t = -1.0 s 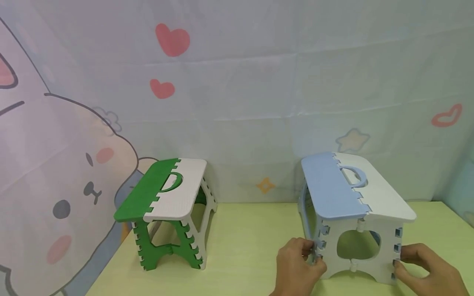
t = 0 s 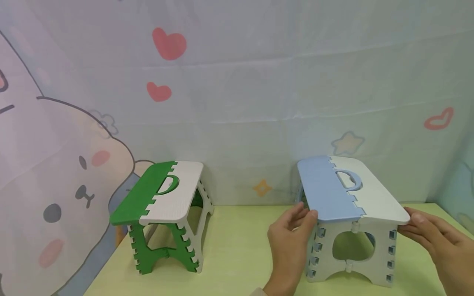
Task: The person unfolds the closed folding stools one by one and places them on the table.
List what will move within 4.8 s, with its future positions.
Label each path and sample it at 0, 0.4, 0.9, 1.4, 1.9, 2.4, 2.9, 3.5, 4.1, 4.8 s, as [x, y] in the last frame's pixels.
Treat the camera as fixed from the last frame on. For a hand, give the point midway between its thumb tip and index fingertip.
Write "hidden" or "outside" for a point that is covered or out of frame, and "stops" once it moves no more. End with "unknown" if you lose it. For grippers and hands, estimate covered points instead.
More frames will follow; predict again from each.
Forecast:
blue and white folding stool: [350, 212] [350, 212] [350, 211] [350, 212] [350, 212] [351, 212] [350, 213] [357, 212] [367, 212] hidden
left hand: [305, 203] [310, 204] [310, 203] [310, 203] [312, 206] [312, 227] [311, 230] [317, 230] [326, 230] unknown
right hand: [396, 208] [391, 207] [391, 206] [391, 206] [393, 209] [384, 232] [381, 238] [388, 237] [400, 238] unknown

